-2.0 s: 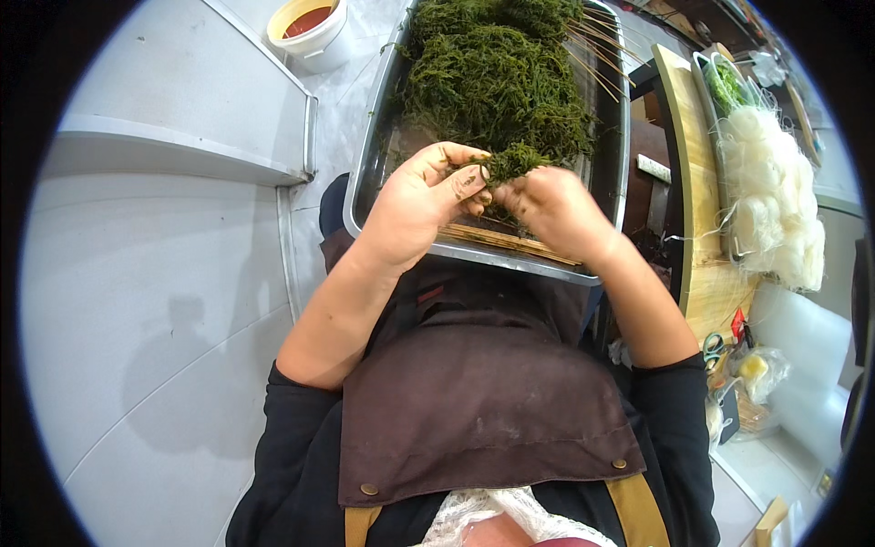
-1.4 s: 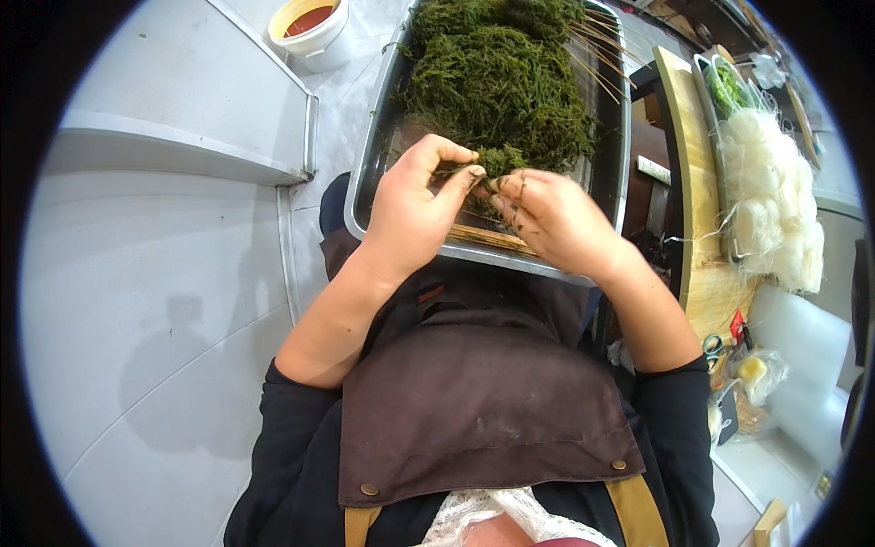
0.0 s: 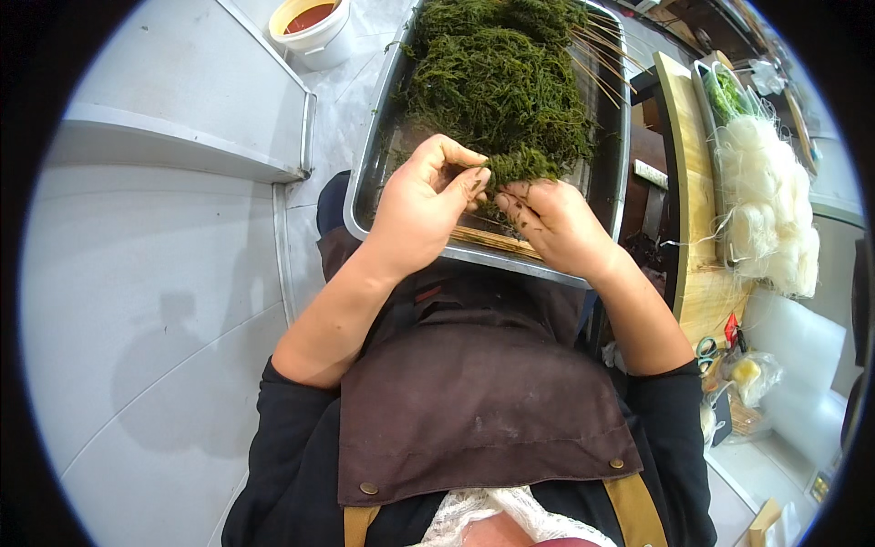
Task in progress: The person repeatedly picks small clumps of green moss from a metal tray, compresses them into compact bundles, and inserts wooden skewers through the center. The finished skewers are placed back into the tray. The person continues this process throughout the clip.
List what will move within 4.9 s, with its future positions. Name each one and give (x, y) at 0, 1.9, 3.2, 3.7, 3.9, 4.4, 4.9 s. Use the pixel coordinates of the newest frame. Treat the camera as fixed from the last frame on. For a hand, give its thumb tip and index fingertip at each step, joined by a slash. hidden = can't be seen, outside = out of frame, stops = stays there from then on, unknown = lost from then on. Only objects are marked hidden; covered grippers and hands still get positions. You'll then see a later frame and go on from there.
green moss bundle: (520, 165) (520, 167) (440, 136) (399, 115) (397, 113) (399, 116) (405, 116)
left hand: (480, 174)/(481, 161) (504, 187)/(498, 166) (436, 156)/(449, 133) (407, 136)/(411, 106) (403, 135)/(405, 106) (411, 140)/(404, 107) (414, 132)/(411, 100)
right hand: (501, 207)/(500, 197) (533, 162)/(532, 140) (520, 246)/(522, 239) (535, 213)/(535, 209) (532, 222)/(534, 218) (543, 225)/(543, 223) (529, 216)/(529, 215)

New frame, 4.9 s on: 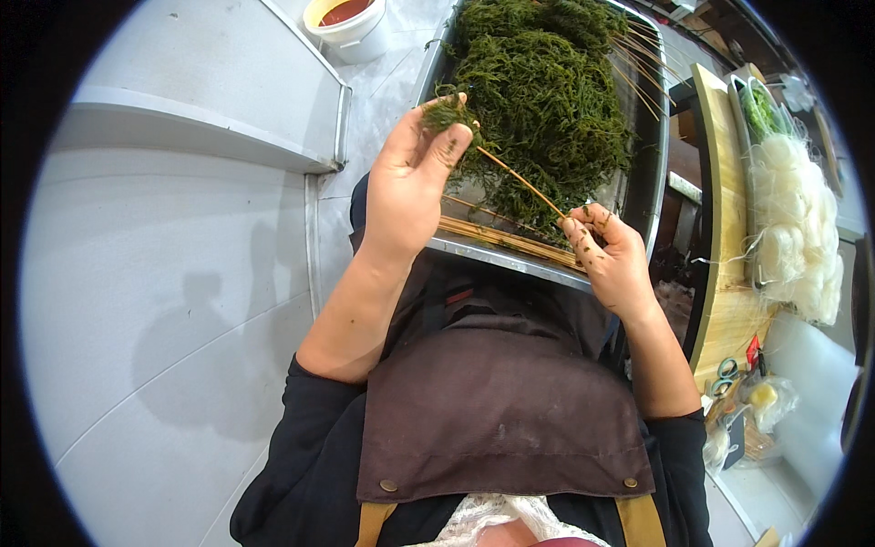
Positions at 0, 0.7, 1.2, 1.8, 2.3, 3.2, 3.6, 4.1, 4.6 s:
green moss bundle: (448, 118) (524, 184) (558, 251) stops
wooden skewer: (517, 176) (498, 168) (557, 253) (569, 258) stops
green moss bundle: hidden hidden hidden (619, 78) (648, 40) (539, 23) (579, 28) (570, 125) (586, 178)
left hand: (456, 134)/(453, 101) (508, 188)/(514, 182) (538, 253)/(535, 242) stops
right hand: (566, 225)/(566, 224) (550, 215)/(550, 216) (563, 228)/(569, 215) (653, 66)/(649, 46) (707, 3)/(696, 4) (553, 123)/(548, 117) (601, 174)/(604, 156) (574, 162)/(555, 176) (577, 181)/(560, 193)

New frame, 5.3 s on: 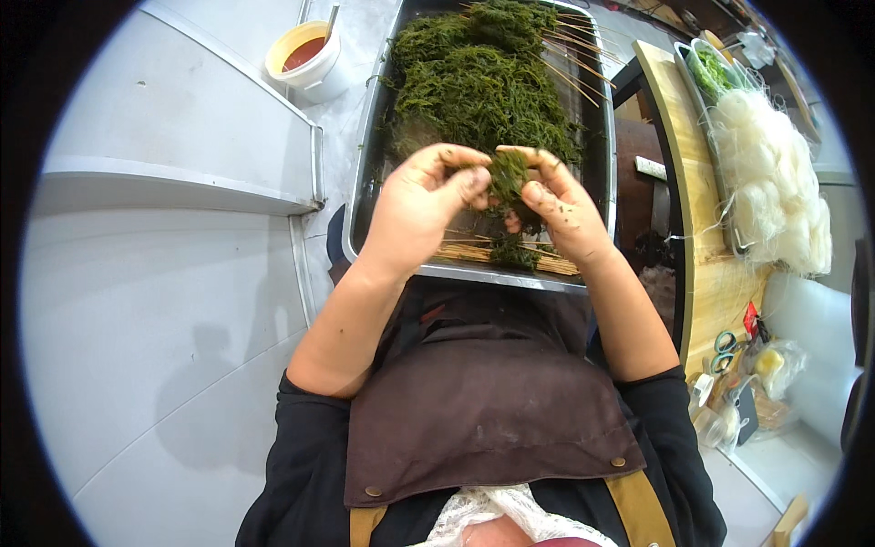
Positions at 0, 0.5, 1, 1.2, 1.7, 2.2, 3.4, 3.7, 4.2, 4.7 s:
green moss bundle: (509, 178) (511, 198) (508, 200) (483, 184) (496, 186) (505, 226) (490, 180) (481, 160) (485, 165) (449, 148)
left hand: (477, 176)/(483, 163) (475, 189)/(482, 176) (477, 205)/(482, 190) (465, 194)/(464, 179) (475, 206)/(469, 194) (477, 231)/(478, 223) (462, 201)/(456, 188) (448, 181)/(439, 168) (452, 174)/(451, 166) (414, 169)/(418, 156)
right hand: (515, 184)/(506, 170) (496, 189)/(494, 181) (495, 200)/(492, 192) (492, 224)/(507, 221) (494, 221)/(492, 216) (503, 209)/(496, 199) (488, 217)/(480, 209) (468, 196)/(466, 210) (481, 188)/(478, 200) (501, 179)/(500, 160)

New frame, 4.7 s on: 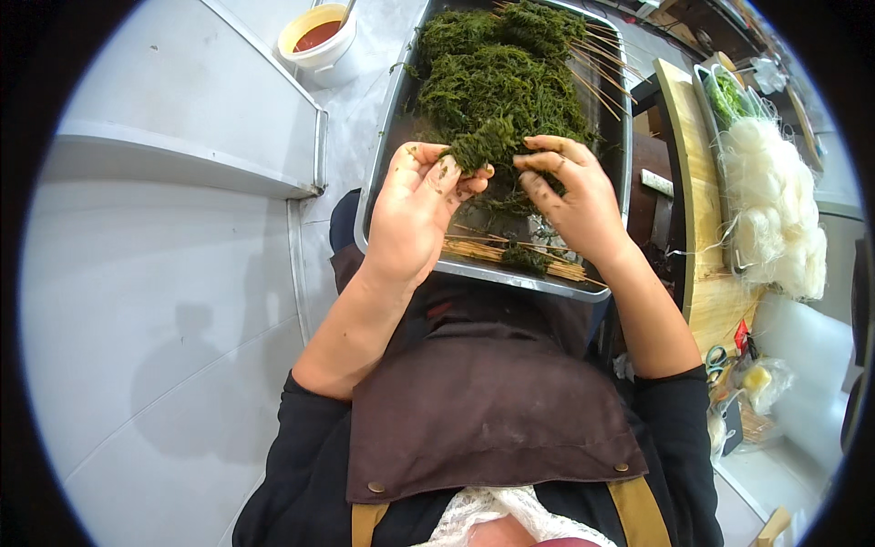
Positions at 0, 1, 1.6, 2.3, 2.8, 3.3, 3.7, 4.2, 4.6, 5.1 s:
green moss bundle: (526, 258) (526, 258) (526, 258) (526, 258) (543, 257) (547, 242) (547, 243) (534, 226) (518, 205) (490, 190)
wooden skewer: (532, 260) (532, 260) (532, 260) (532, 260) (519, 249) (513, 208) (512, 213) (506, 198) (500, 187) (490, 188)
green moss bundle: (481, 145) (498, 186) (516, 173) (511, 188) (458, 160) (446, 150) (456, 160) (456, 152) (482, 167) (439, 117)
left hand: (444, 162)/(449, 150) (489, 197)/(493, 184) (498, 195)/(489, 196) (495, 203)/(505, 180) (448, 181)/(468, 157) (446, 178)/(455, 145) (457, 190)/(457, 150) (452, 157)/(463, 142) (472, 162)/(486, 154) (448, 114)/(467, 128)
right hand: (524, 182)/(524, 163) (505, 185)/(509, 173) (528, 173)/(528, 151) (541, 188)/(542, 169) (574, 269)/(576, 263) (569, 267)/(573, 268) (571, 264)/(577, 268) (549, 250)/(551, 254) (535, 231)/(536, 232) (495, 209)/(492, 207)

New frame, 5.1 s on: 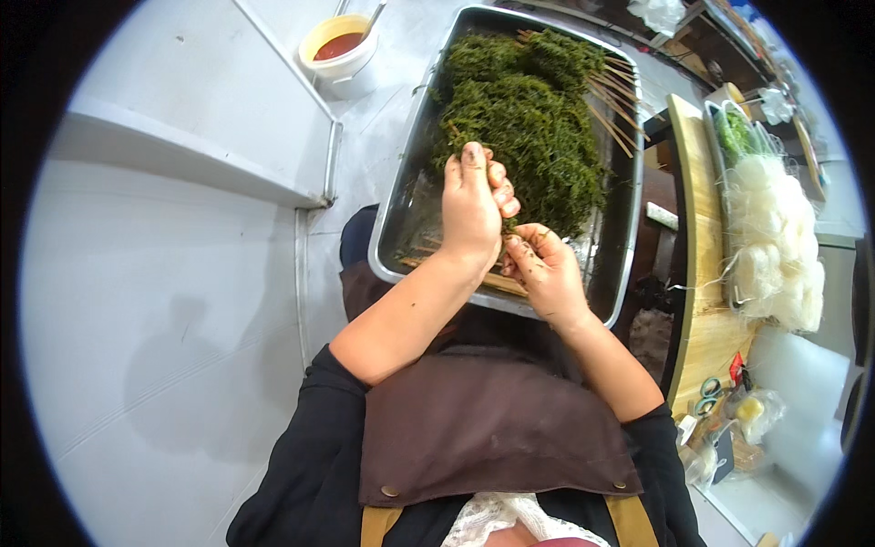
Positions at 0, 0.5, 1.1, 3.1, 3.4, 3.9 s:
green moss bundle: (507, 223) (585, 58) hidden hidden hidden hidden
wooden skewer: (505, 219) (580, 58) hidden hidden hidden hidden
green moss bundle: (461, 145) (548, 47) hidden hidden hidden hidden
green moss bundle: hidden hidden hidden (589, 151) (603, 154) (549, 165)
left hand: (469, 143)/(487, 158) (469, 162)/(483, 161) (450, 194)/(461, 190) (559, 161)/(558, 100) (595, 186)/(602, 150) (527, 138)/(552, 147)
right hand: (507, 239)/(504, 237) (605, 83)/(603, 73) (508, 229)/(520, 203) (617, 134)/(612, 118) (615, 150)/(616, 133) (552, 193)/(562, 180)

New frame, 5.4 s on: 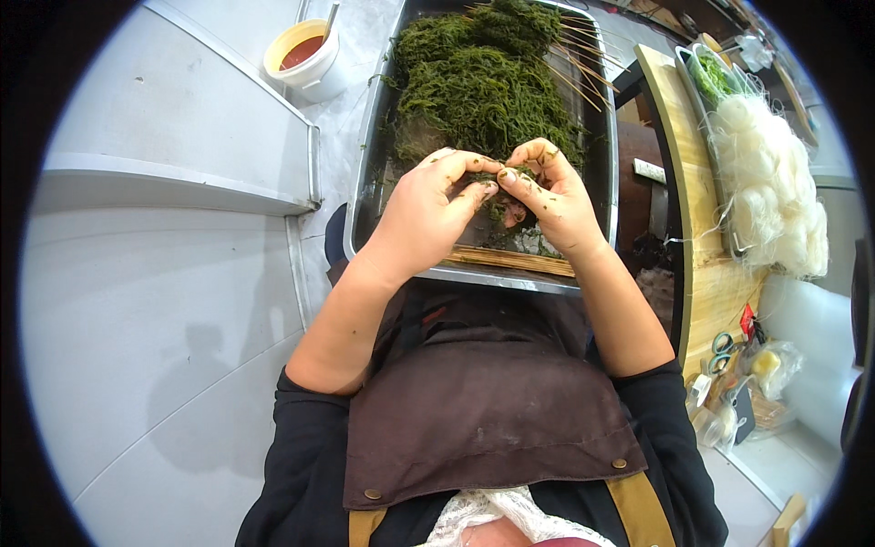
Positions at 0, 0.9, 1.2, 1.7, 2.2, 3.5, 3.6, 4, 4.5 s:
green moss bundle: (498, 189) (510, 181) (485, 175) (515, 195) (490, 193) (511, 207) (502, 188) (489, 184) (497, 169)
left hand: (486, 190)/(491, 167) (478, 185)/(481, 173) (467, 191)/(465, 174) (490, 207)/(485, 192) (470, 203)/(470, 192) (473, 206)/(479, 196) (466, 197)/(470, 188) (462, 191)/(463, 179) (461, 182)/(464, 172)
right hand: (506, 172)/(508, 165) (498, 178)/(491, 159) (485, 215)/(499, 209) (504, 201)/(483, 174) (495, 225)/(496, 210) (504, 202)/(494, 191) (499, 210)/(490, 196) (492, 212)/(499, 203) (497, 201)/(490, 197)

